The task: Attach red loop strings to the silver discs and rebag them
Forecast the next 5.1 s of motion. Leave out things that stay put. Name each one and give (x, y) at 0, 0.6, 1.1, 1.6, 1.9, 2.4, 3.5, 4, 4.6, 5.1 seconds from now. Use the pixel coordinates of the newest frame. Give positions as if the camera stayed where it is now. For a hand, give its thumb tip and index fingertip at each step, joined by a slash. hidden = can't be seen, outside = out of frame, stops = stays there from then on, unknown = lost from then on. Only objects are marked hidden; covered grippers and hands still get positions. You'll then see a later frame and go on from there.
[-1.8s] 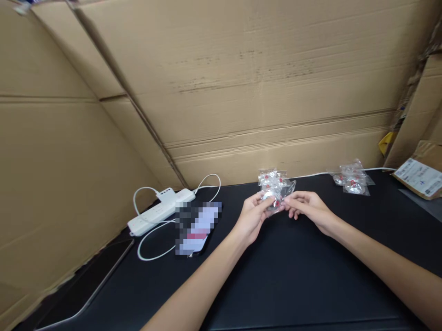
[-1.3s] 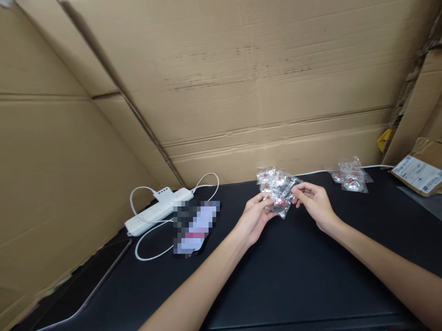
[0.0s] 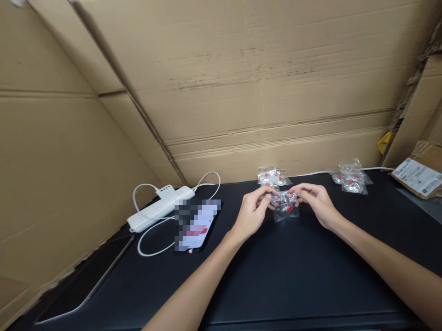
clear bag of silver discs with red strings: (286, 206) (286, 206) (287, 209) (287, 212) (287, 210) (284, 214) (281, 200) (324, 167) (349, 170) (348, 170)
left hand: (274, 196)/(280, 196) (280, 198)/(280, 208) (283, 201)/(285, 204) (282, 202)/(284, 209) (284, 203)/(286, 206) (282, 203)/(282, 208) (281, 204)/(280, 204) (278, 195)/(277, 195) (271, 194)/(269, 193) (278, 209)/(273, 192)
right hand: (293, 191)/(291, 193) (289, 195)/(291, 189) (286, 199)/(287, 199) (286, 201)/(286, 201) (287, 201)/(286, 202) (287, 202)/(287, 202) (288, 205)/(288, 196) (326, 172)/(329, 173) (354, 175)/(359, 169) (312, 187)/(309, 178)

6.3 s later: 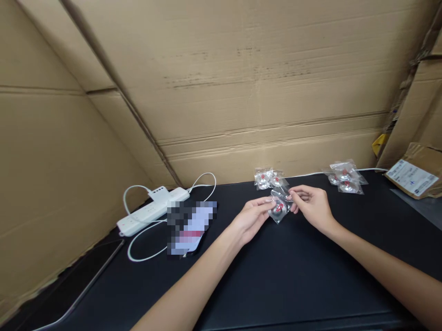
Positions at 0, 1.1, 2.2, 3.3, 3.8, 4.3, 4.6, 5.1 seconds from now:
small clear zip bag: (280, 203) (275, 193) (270, 199) (239, 191) (236, 196) stops
silver disc: (278, 210) (264, 195) (281, 199) (286, 198) (282, 210) (265, 209) stops
silver disc: (278, 209) (264, 195) (281, 198) (286, 196) (283, 206) (291, 201) (289, 203) (290, 206)
red loop string: (279, 208) hidden (287, 200) (295, 195) (290, 202) (292, 206) (289, 204) (290, 208)
left hand: (278, 202)/(280, 199) (270, 195)/(269, 187) (264, 191)/(264, 195) (249, 198)/(244, 199) (283, 204)/(285, 205) (264, 205)/(265, 205) (268, 208)/(270, 210) (264, 208)/(267, 213)
right hand: (290, 192)/(288, 194) (286, 198)/(282, 196) (287, 195)/(288, 199) (292, 194)/(292, 198) (284, 198)/(285, 204) (292, 200)/(291, 204) (292, 202)/(287, 205) (294, 205)/(293, 208)

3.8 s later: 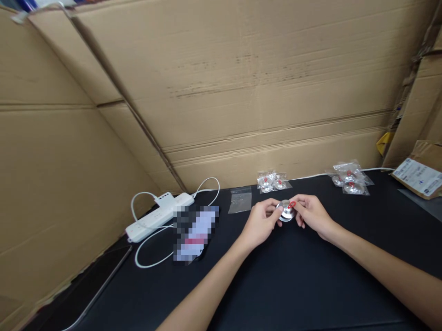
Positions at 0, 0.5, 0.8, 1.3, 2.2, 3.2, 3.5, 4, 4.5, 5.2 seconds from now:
silver disc: (285, 213) (269, 212) (270, 212) (269, 212) (268, 212) (267, 212) (270, 212) (273, 207) (280, 210) (283, 210)
silver disc: (287, 209) (294, 203) (292, 205) (294, 209) (291, 208) (294, 209) (293, 207) (293, 197) (283, 208) (285, 209)
red loop string: hidden hidden hidden (269, 214) (266, 214) (279, 227) stops
red loop string: (293, 204) (295, 210) (290, 208) (291, 213) (293, 212) (289, 228) stops
left hand: (286, 206)/(288, 208) (267, 208)/(269, 208) (271, 211)/(273, 213) (267, 211)/(271, 216) (267, 209)/(267, 219) (273, 210)/(276, 209) (270, 211)/(270, 207) (276, 205)/(275, 208) (279, 199)/(286, 206) (284, 206)/(287, 205)
right hand: (287, 200)/(288, 207) (295, 202)/(294, 207) (296, 205)/(291, 208) (297, 207)/(297, 210) (299, 208)/(291, 214) (294, 212)/(288, 214) (295, 206)/(294, 203) (295, 197)/(288, 195) (284, 215)/(274, 194) (279, 222)/(274, 199)

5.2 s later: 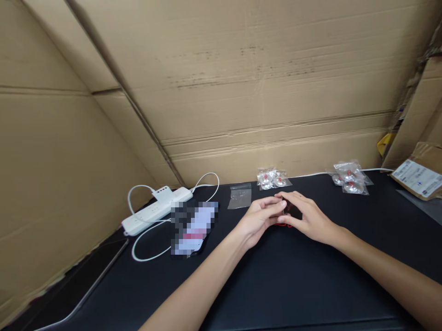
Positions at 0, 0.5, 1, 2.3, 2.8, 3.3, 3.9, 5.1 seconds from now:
silver disc: (284, 208) (289, 209) (294, 209) (312, 208) (310, 204) (311, 205) (310, 201) (313, 205)
silver disc: (287, 207) (291, 207) (295, 208) (312, 204) (308, 201) stops
left hand: (286, 203)/(289, 202) (291, 205)/(290, 214) (296, 208)/(296, 217) (276, 192)/(282, 200) stops
right hand: (280, 219)/(275, 196) (282, 213)/(286, 213) (285, 213)/(279, 200) (305, 179)/(312, 200) (302, 188)/(301, 191) (301, 195)/(299, 190) (304, 203)/(301, 186) (304, 182)/(309, 197)

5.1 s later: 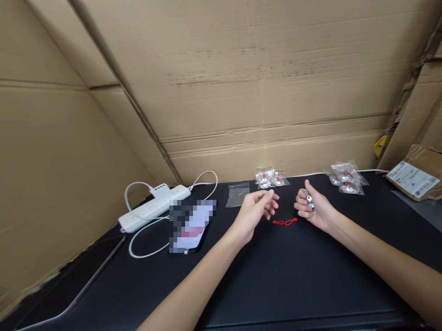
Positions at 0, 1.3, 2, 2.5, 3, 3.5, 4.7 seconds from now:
silver disc: (310, 204) (310, 208) hidden hidden (293, 210) (285, 204) (262, 198)
silver disc: (309, 199) (309, 205) hidden hidden (295, 210) (287, 204) (296, 205)
left hand: (275, 191)/(279, 200) (277, 192)/(280, 201) (279, 195)/(282, 202) (284, 202)/(287, 204) (299, 221)/(299, 201) (283, 205)/(290, 202) (268, 195)/(264, 202)
right hand: (302, 181)/(307, 196) (295, 190)/(309, 201) (293, 186)/(307, 204) (296, 182)/(307, 203) (290, 187)/(282, 196) (287, 202)/(283, 199) (295, 201)/(302, 204)

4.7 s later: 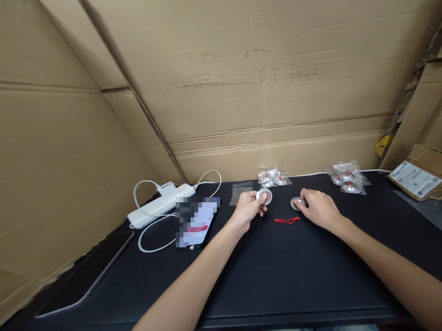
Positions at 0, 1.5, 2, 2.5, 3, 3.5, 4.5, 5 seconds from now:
silver disc: (264, 196) (277, 198) (275, 197) (278, 200) (280, 199) (282, 199) stops
red loop string: (280, 221) (286, 211) (286, 205) (286, 199) (284, 201) (285, 200) (284, 200) (291, 199)
left hand: (270, 193)/(266, 200) (281, 200)/(282, 200) (277, 197)/(279, 199) (279, 200)/(282, 201) (282, 200)/(284, 200) (286, 201)/(287, 200) (286, 205)/(287, 200) (288, 204)/(289, 199)
right hand: (297, 199)/(304, 203) (288, 206)/(284, 206) (288, 207)/(287, 210) (285, 204)/(288, 200) (286, 208)/(284, 202) (287, 205)/(284, 201) stops

